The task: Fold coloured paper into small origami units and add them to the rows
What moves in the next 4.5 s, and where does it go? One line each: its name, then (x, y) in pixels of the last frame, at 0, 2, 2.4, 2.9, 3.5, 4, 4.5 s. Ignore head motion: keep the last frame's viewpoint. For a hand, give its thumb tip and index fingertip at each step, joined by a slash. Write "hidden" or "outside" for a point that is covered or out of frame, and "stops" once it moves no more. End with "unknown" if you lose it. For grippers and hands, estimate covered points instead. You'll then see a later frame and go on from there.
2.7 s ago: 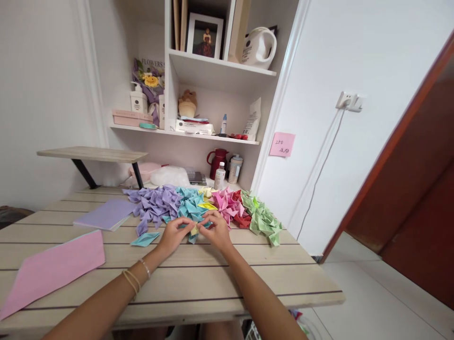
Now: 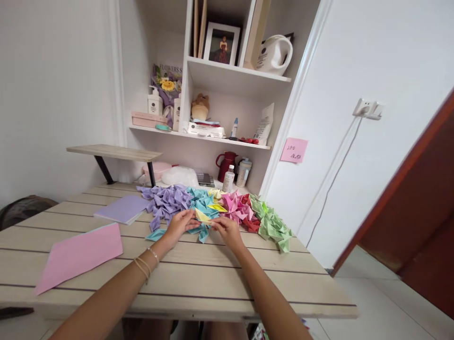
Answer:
pink paper sheet: (82, 254) (192, 215) (209, 217) (210, 211) (207, 216) (208, 206) (212, 216)
right hand: (212, 224)/(209, 223) (215, 215)/(210, 216) (219, 230)/(215, 219) (225, 217)/(222, 211) (216, 226)/(214, 221) (216, 223)/(216, 219) (215, 230)/(217, 210)

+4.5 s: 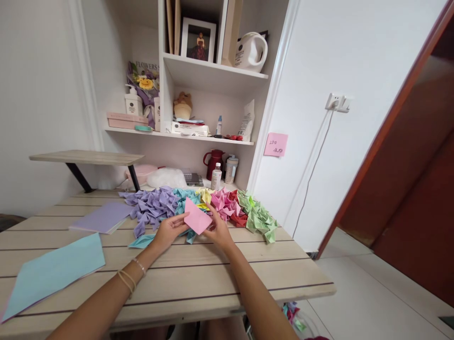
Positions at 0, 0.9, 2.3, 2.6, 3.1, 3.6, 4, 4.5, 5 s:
pink paper sheet: (196, 217) (197, 221) (197, 232) (196, 237) (195, 226) (194, 227) (192, 226) (191, 223) (196, 222)
left hand: (190, 227)/(190, 215) (191, 225)/(191, 224) (190, 224)/(191, 225) (192, 227)/(193, 227) (190, 227)/(190, 222) (189, 223)/(188, 221) (190, 226)/(190, 223) (191, 225)/(192, 218) (192, 226)/(194, 220)
right hand: (201, 231)/(203, 210) (202, 226)/(206, 229) (202, 229)/(201, 223) (202, 231)/(200, 228) (203, 225)/(204, 223) (203, 223)/(202, 220) (201, 227)/(196, 224) (200, 226)/(196, 220) (202, 223)/(199, 219)

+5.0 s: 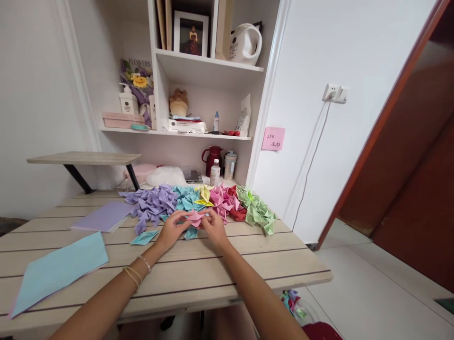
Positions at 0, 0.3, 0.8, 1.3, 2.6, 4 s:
pink paper sheet: (195, 218) (194, 218) (193, 221) (196, 224) (195, 226) (197, 228)
left hand: (191, 222)/(193, 216) (188, 219)/(190, 216) (190, 222)/(190, 216) (194, 230)/(194, 220) (191, 223)/(193, 220) (193, 227)/(193, 225)
right hand: (200, 218)/(198, 215) (199, 222)/(198, 217) (198, 224)/(196, 213) (196, 224)/(195, 222) (199, 227)/(193, 218) (198, 226)/(194, 224)

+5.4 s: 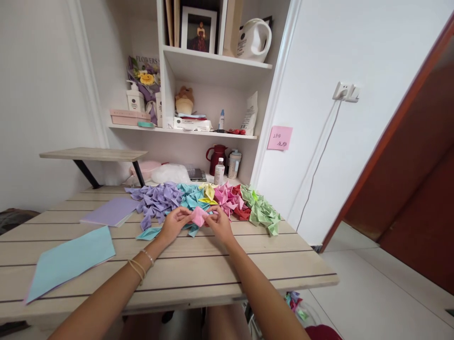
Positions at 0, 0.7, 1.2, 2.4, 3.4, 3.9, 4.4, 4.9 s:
left hand: (194, 219)/(192, 213) (189, 214)/(188, 213) (193, 218)/(191, 216) (195, 223)/(195, 213) (196, 220)/(198, 220) (196, 216)/(196, 209) (196, 218)/(197, 216) (202, 231)/(200, 225)

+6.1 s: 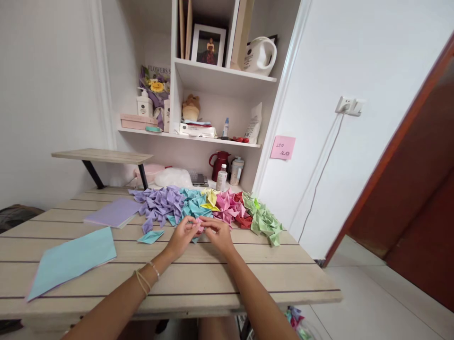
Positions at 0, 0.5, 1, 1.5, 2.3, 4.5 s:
light blue paper sheet: (73, 258) (73, 258) (73, 258) (73, 258) (73, 258) (181, 207)
left hand: (200, 227)/(197, 226) (198, 228)/(202, 227) (198, 229)/(202, 230) (200, 226)/(200, 219) (194, 221)/(191, 213) (174, 219)/(173, 211)
right hand: (206, 229)/(199, 223) (204, 227)/(202, 226) (203, 233)/(202, 233) (206, 226)/(205, 227) (206, 226)/(204, 222) (199, 209)/(200, 206)

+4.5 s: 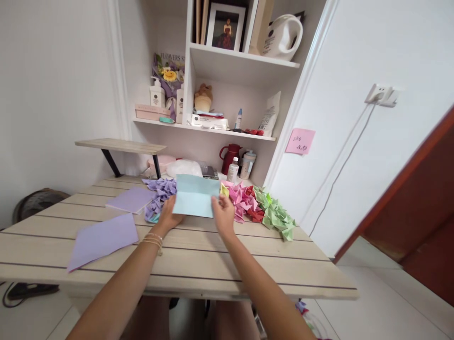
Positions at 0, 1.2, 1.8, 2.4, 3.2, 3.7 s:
light blue paper sheet: (196, 196) (213, 212) (212, 200) (209, 208) (213, 200) (211, 207)
left hand: (188, 208)/(187, 200) (201, 210)/(197, 211) (198, 206)/(191, 205) (207, 218)/(207, 208) (208, 214)/(209, 215) (206, 215)/(206, 205)
right hand: (215, 199)/(215, 197) (229, 210)/(229, 209) (227, 210)/(228, 210) (215, 226)/(212, 211) (220, 216)/(220, 214) (214, 225)/(213, 211)

